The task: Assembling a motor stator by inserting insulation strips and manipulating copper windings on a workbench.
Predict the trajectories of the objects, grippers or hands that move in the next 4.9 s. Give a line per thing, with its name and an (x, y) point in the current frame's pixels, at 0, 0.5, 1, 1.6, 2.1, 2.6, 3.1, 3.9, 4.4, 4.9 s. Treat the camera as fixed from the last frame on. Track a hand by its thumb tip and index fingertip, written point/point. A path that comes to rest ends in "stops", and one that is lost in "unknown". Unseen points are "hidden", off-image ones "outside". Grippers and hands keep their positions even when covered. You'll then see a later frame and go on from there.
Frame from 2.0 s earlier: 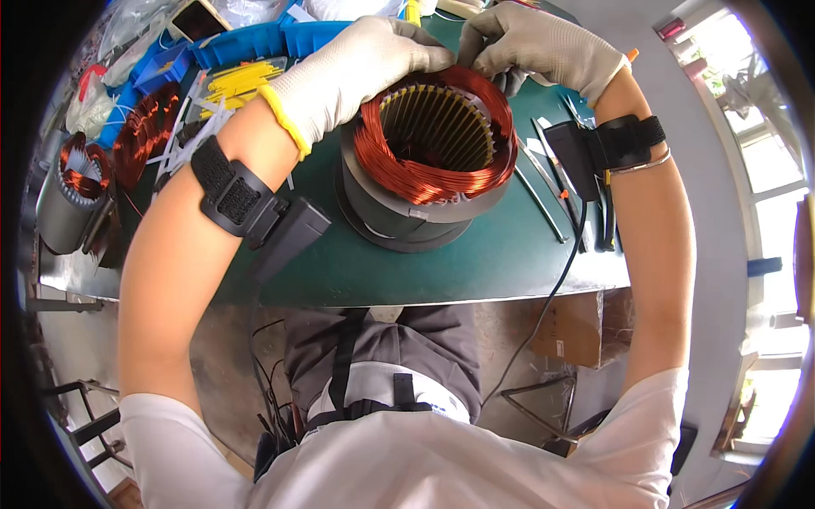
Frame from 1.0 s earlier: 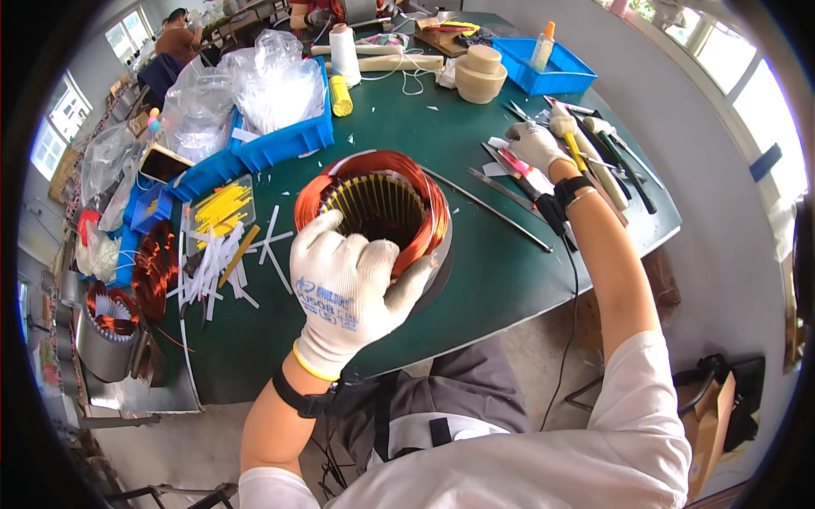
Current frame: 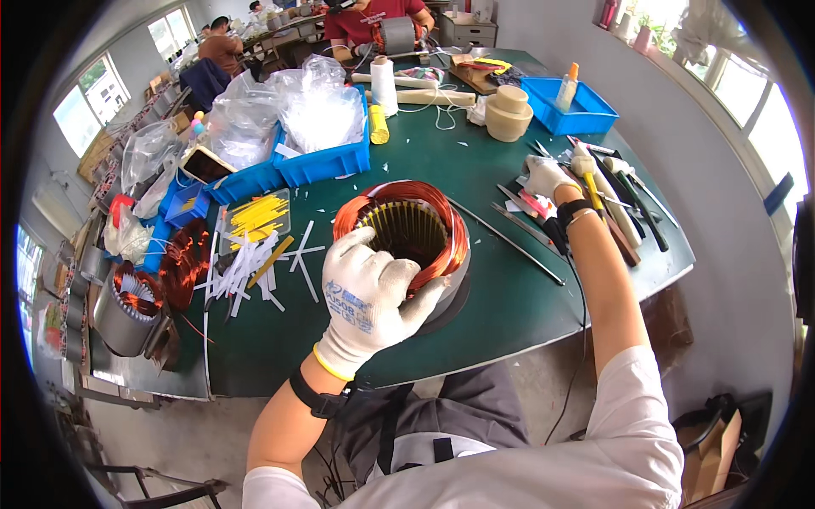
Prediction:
white insulation paper piece: hidden hidden (317, 211) (332, 221) (335, 189) (339, 189) (346, 189) (326, 202) (341, 192) (337, 195)
left hand: (429, 280)/(411, 273) (434, 280)/(416, 268) (307, 219)/(304, 213) (327, 206)/(323, 211) (337, 186)/(330, 191) (335, 185)/(336, 189) (344, 185)/(337, 191) (326, 205)/(325, 214) (341, 188)/(328, 205) (333, 193)/(325, 209)
right hand: (530, 188)/(526, 173) (521, 167)/(520, 147) (425, 180)/(419, 162) (409, 204)/(380, 182) (413, 199)/(383, 182) (409, 199)/(381, 182) stops

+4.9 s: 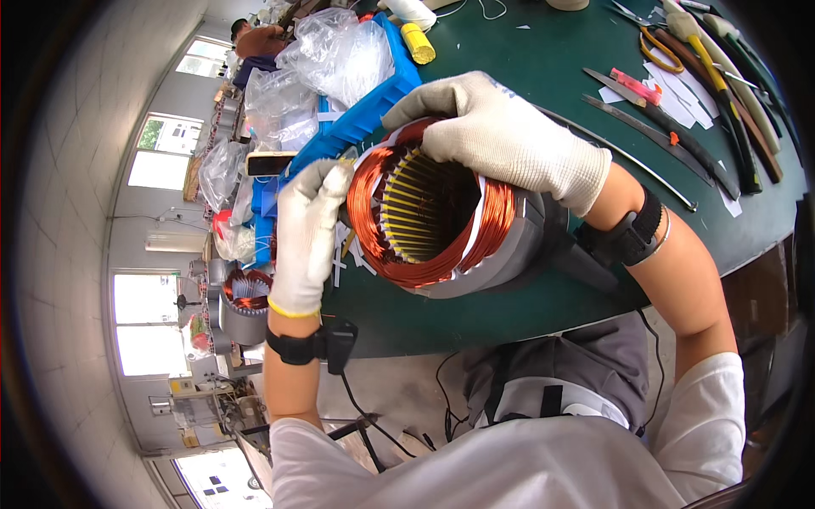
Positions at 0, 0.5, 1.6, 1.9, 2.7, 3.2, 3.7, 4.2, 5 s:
motor stator with copper windings: (443, 210) (440, 213) (448, 212) (442, 221) (455, 202) (467, 212) (456, 203) (458, 213) (459, 184)
white insulation paper piece: (358, 162) (380, 140) (380, 180) hidden hidden hidden hidden hidden hidden
left hand: (346, 166)/(356, 179) (360, 146)/(357, 166) (383, 150)/(376, 147) (378, 154)/(370, 149) (391, 161)/(385, 147) (404, 162)/(393, 146) (389, 157)/(387, 138) (434, 186)/(398, 166) (483, 215)/(443, 179)
right hand: (431, 143)/(396, 128) (425, 137)/(396, 130) (404, 123)/(401, 116) (398, 127)/(388, 132) (408, 118)/(396, 114) (423, 125)/(407, 129) (407, 118)/(401, 114) (500, 49)/(486, 46) (678, 86)/(674, 75)

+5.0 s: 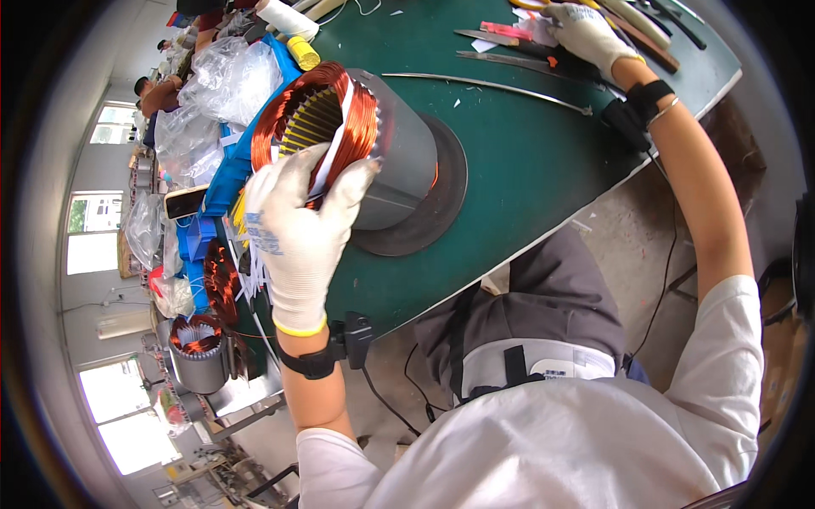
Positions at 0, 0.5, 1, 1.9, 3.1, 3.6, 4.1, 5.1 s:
motor stator with copper windings: (346, 146) (341, 134) (310, 132) (338, 157) (341, 162) (337, 166) (336, 170) (342, 166)
white insulation paper piece: hidden hidden hidden outside (374, 80) (370, 80) (367, 84) (344, 86)
left hand: (374, 166)/(331, 146) (293, 118)/(279, 131) (236, 115)/(244, 128) (389, 195)/(341, 186) (286, 101)/(310, 79) (280, 100)/(308, 80) (276, 108)/(303, 87) (296, 79)/(308, 79)
right hand: (554, 23)/(549, 15) (564, 18)/(564, 21) (572, 23)/(569, 17) outside (354, 48)/(353, 52) (329, 48)/(334, 49) (316, 57)/(336, 54) (311, 66)/(319, 60)

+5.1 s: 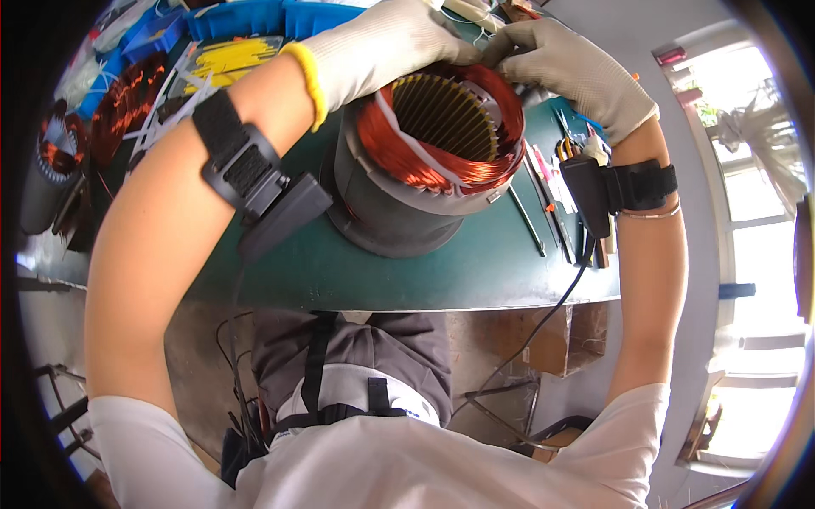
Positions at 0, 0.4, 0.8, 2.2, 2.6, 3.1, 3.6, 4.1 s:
motor stator with copper windings: (430, 143) (431, 139) (441, 137) (465, 130) (482, 134) (471, 124) (471, 124) (426, 134)
white insulation paper piece: hidden hidden hidden (562, 264) (561, 288) (459, 209) (430, 233) (327, 72)
left hand: (479, 55)/(459, 54) (487, 48)/(470, 50) (478, 67)/(459, 51) (471, 172)/(454, 157) (476, 189)/(483, 154) (450, 200)/(451, 222) (411, 212)/(402, 166) (373, 58)/(352, 71)
right hand: (499, 67)/(490, 62) (482, 68)/(497, 61) (591, 112)/(583, 102) (536, 315)/(558, 278) (549, 321)/(560, 311) (495, 263)/(518, 252) (482, 233)/(489, 205) (473, 105)/(441, 49)

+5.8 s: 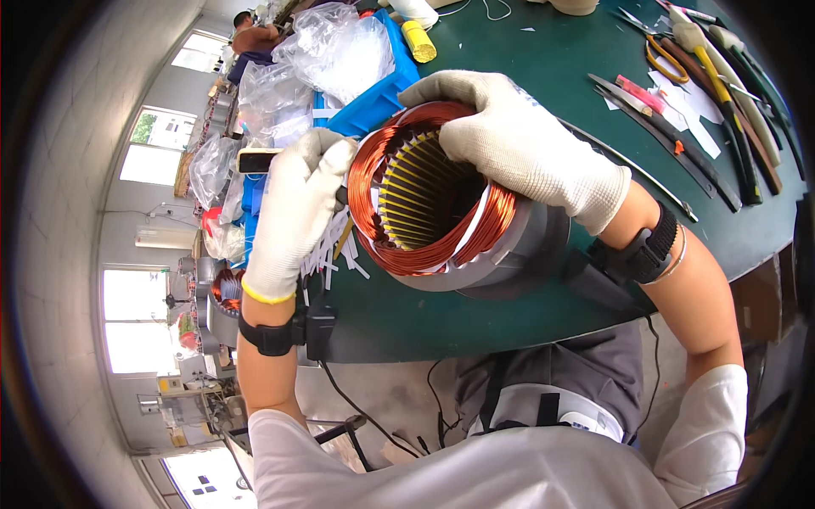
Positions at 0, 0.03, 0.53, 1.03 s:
white insulation paper piece: (374, 200) (373, 200) (370, 195) (372, 180)
left hand: (357, 135)/(364, 148) (358, 135)/(362, 147) (366, 120)/(361, 140) (369, 121)/(359, 141)
right hand: (459, 137)/(418, 109) (457, 137)/(416, 110) (444, 134)/(407, 106) (436, 136)/(418, 115)

